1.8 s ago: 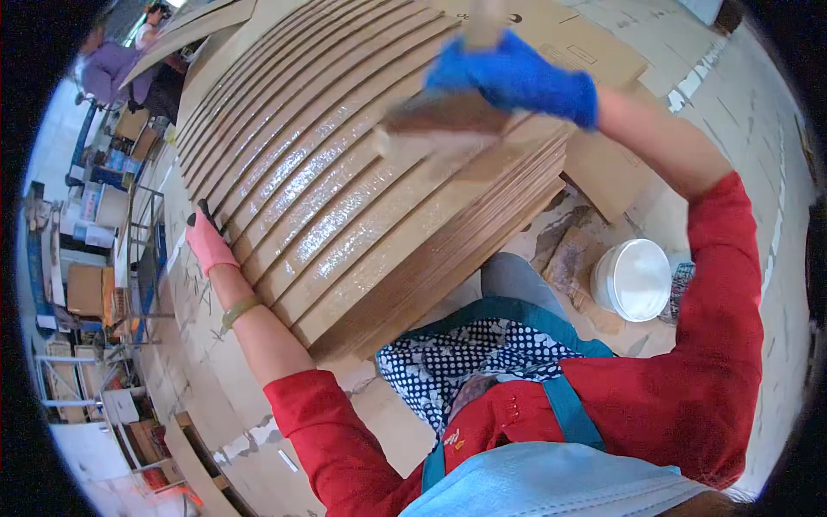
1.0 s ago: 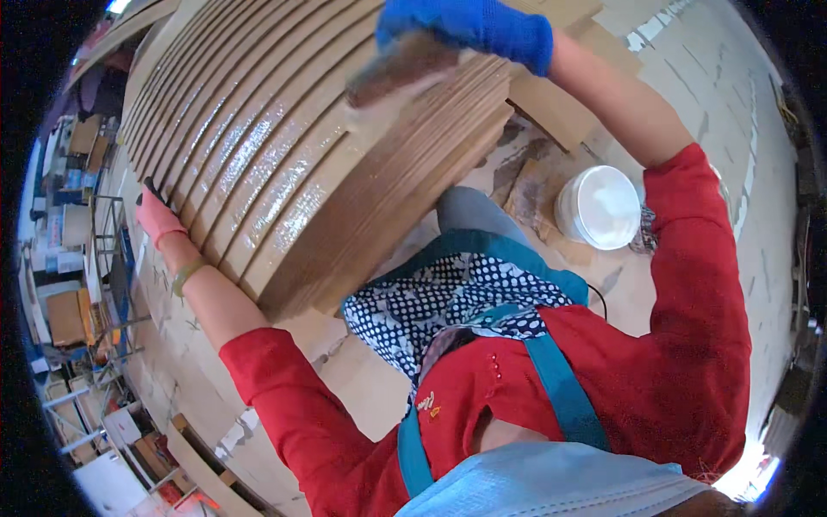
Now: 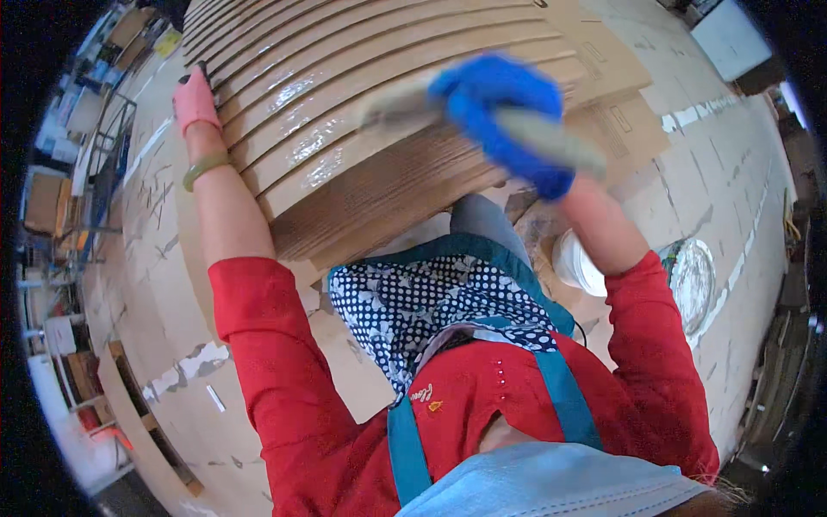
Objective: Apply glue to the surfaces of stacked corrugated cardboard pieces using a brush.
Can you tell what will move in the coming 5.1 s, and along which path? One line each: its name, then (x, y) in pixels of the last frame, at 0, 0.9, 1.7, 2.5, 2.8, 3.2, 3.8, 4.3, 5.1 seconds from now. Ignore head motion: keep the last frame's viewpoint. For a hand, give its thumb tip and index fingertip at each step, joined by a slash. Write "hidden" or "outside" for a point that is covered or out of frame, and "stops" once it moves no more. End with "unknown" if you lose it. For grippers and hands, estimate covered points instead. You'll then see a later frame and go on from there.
wide wooden glue brush: (452, 114) (391, 215) (352, 146) (531, 62) (585, 184) (532, 222) (534, 233) (540, 228) (540, 228)
fanned bunch of cardboard sheets: (362, 45) (362, 45) (362, 45) (362, 45) (362, 45) (362, 45) (362, 45) (389, 41) (393, 9)
left hand: (197, 65)/(197, 82) (199, 60)/(197, 79) (208, 55)/(210, 72) (201, 65)/(202, 78) (197, 64)/(205, 73) (160, 112)/(172, 102) (212, 193)/(218, 182) (217, 222)/(227, 239) (172, 200)/(203, 189)
right hand: (455, 107)/(461, 107) (398, 221)/(394, 210) (356, 166)/(355, 160) (530, 42)/(515, 49) (589, 182)/(582, 181) (531, 214)/(528, 215) (535, 232)/(531, 235) (559, 56)/(548, 39) (577, 29)/(569, 23)

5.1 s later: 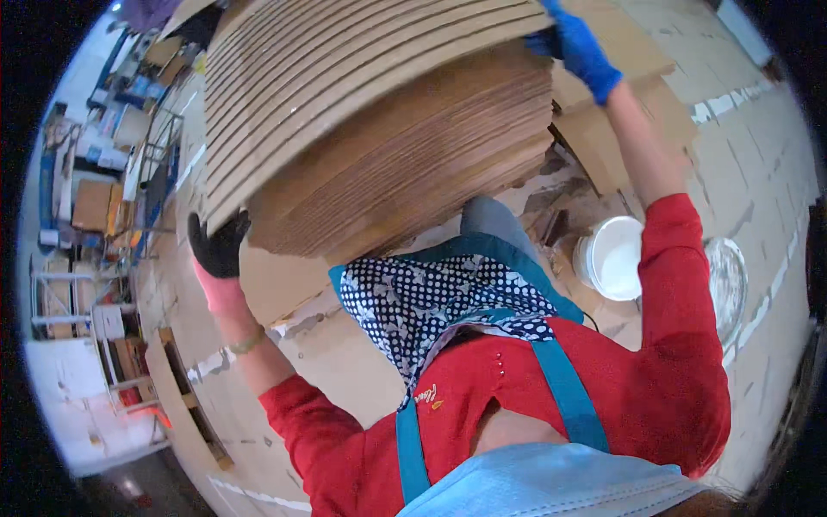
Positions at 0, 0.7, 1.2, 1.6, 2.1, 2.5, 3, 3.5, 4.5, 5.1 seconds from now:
fanned bunch of cardboard sheets: (336, 45) (340, 70) (337, 59) (328, 56) (329, 55) (325, 52) (317, 59) stops
left hand: (194, 223)/(218, 212) (212, 223)/(216, 227) (214, 228)/(217, 233) (216, 227)/(219, 233) (222, 221)/(228, 227) (221, 219)/(226, 226) (224, 217)/(229, 225) stops
right hand: (530, 13)/(523, 9) (509, 19)/(516, 22) (511, 21)/(519, 37) (513, 20)/(520, 38) (518, 20)/(524, 36) (521, 17)/(525, 34) (525, 19)/(529, 34) (528, 19)/(526, 32) (535, 30)/(533, 17) (544, 32)/(538, 19)

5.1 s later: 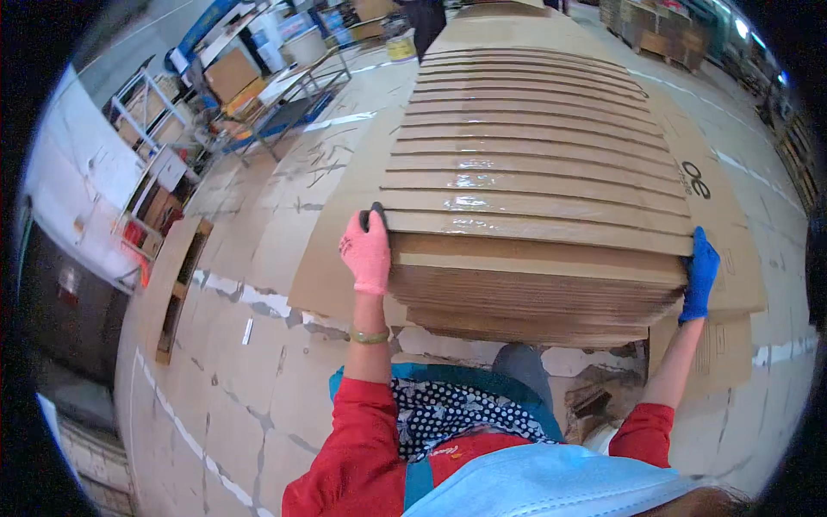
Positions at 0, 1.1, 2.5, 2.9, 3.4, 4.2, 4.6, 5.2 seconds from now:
fanned bunch of cardboard sheets: (527, 142) (545, 151) (545, 153) (546, 152) (545, 150) (558, 180) (547, 194) (565, 165)
left hand: (376, 211)/(371, 217) (366, 212)/(364, 222) (367, 213)/(365, 218) (367, 212)/(364, 218) (367, 214)/(364, 219) (381, 222)/(370, 213) (381, 229)/(381, 225) (347, 201)/(361, 193)
right hand: (697, 244)/(700, 230) (696, 231)/(685, 240) (696, 233)/(687, 240) (697, 231)/(687, 239) (696, 231)/(686, 240) (674, 209)/(671, 210) (685, 234)/(689, 211) (701, 230)/(701, 223)

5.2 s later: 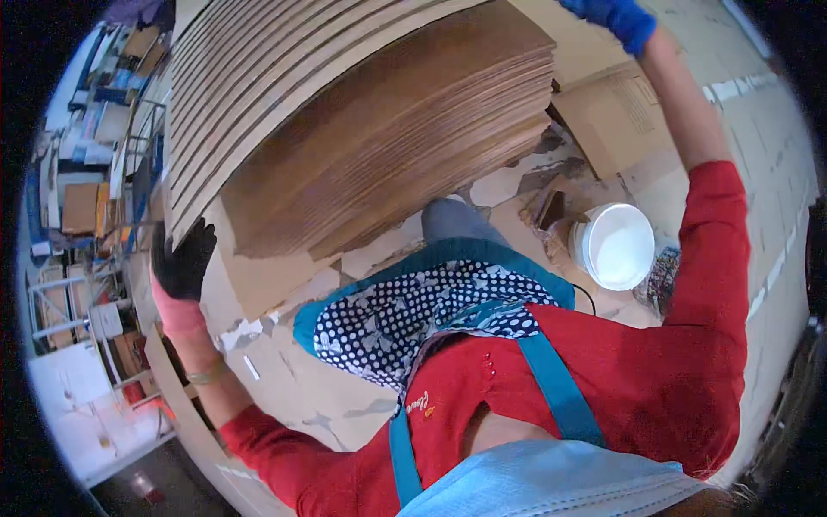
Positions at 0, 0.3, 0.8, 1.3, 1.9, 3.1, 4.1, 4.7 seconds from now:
fanned bunch of cardboard sheets: (297, 39) (320, 52) (316, 52) (307, 61) (315, 60) (310, 56) (298, 33) (297, 24)
left hand: (180, 234)/(188, 215) (196, 228)/(202, 219) (198, 218)/(203, 224) (224, 246)/(219, 245) (197, 238)/(203, 230) (208, 195)/(217, 196) (197, 193)/(199, 190) (197, 190)/(201, 191)
right hand: outside outside outside/(523, 8) (524, 28)/(526, 14) outside/(533, 10) outside outside outside

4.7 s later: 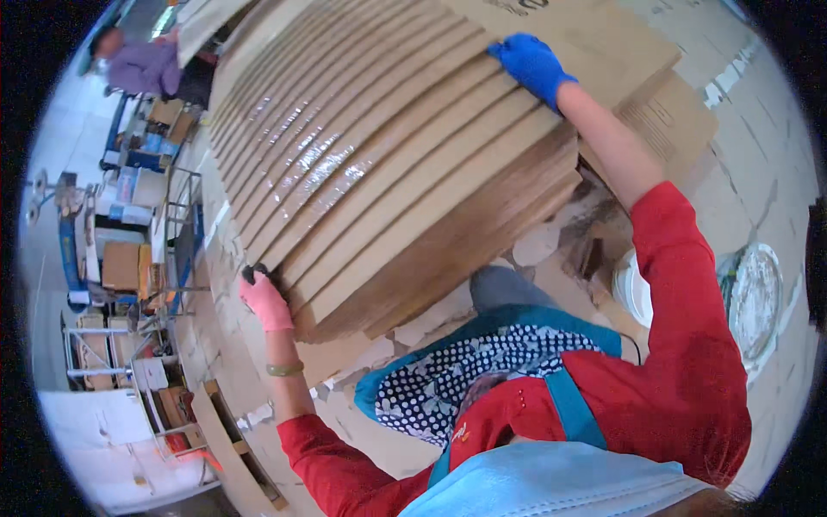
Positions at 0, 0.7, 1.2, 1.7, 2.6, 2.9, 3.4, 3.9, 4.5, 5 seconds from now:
fanned bunch of cardboard sheets: (336, 110) (336, 98) (341, 98) (332, 106) (336, 111) (333, 104) (341, 115) (356, 138) (348, 142) (359, 150)
left hand: (256, 268)/(259, 269) (255, 250)/(248, 247) (261, 260)/(255, 257) (251, 270)/(238, 274) (269, 264)/(271, 266) (268, 266)/(271, 266) (289, 318)/(301, 314) (294, 326)/(287, 310) (257, 322)/(261, 317) (271, 306)/(269, 306)
right hand: (491, 49)/(503, 52) (490, 54)/(502, 64) (491, 61)/(488, 63) (500, 51)/(515, 63) (501, 51)/(516, 63) (499, 52)/(513, 63) (503, 49)/(513, 57) (539, 82)/(532, 70) (557, 33)/(553, 62) (533, 59)/(546, 71)

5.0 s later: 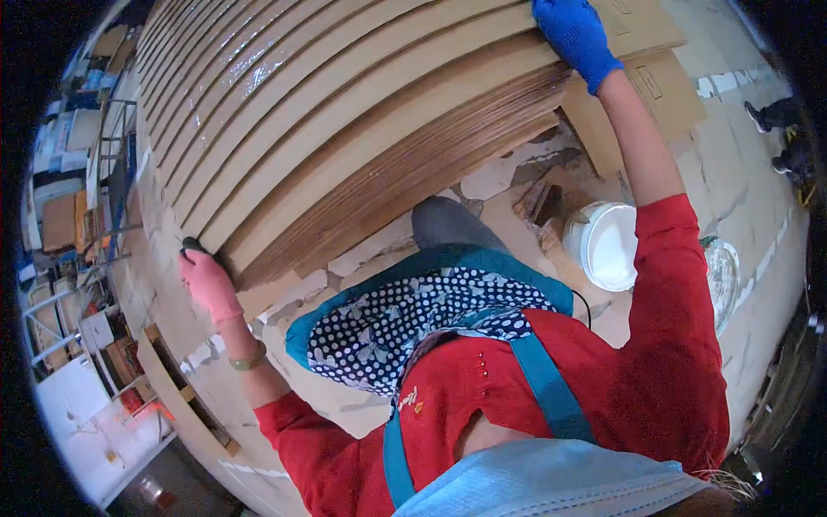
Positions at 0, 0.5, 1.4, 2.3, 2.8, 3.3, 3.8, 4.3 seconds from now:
fanned bunch of cardboard sheets: (297, 58) (310, 83) (293, 36) (298, 4) (305, 43) (310, 57) (304, 79) (325, 78)
left hand: (191, 249)/(190, 248) (195, 280)/(201, 274) (188, 262)/(183, 254) (193, 255)/(183, 251) (186, 247)/(190, 244) (180, 244)/(180, 239) (193, 217)/(208, 225) (199, 230)/(212, 227)
right hand: outside/(548, 2) (544, 7)/(550, 9) (535, 9)/(529, 14) (512, 0)/(517, 17) outside/(535, 14) outside/(561, 7) outside outside

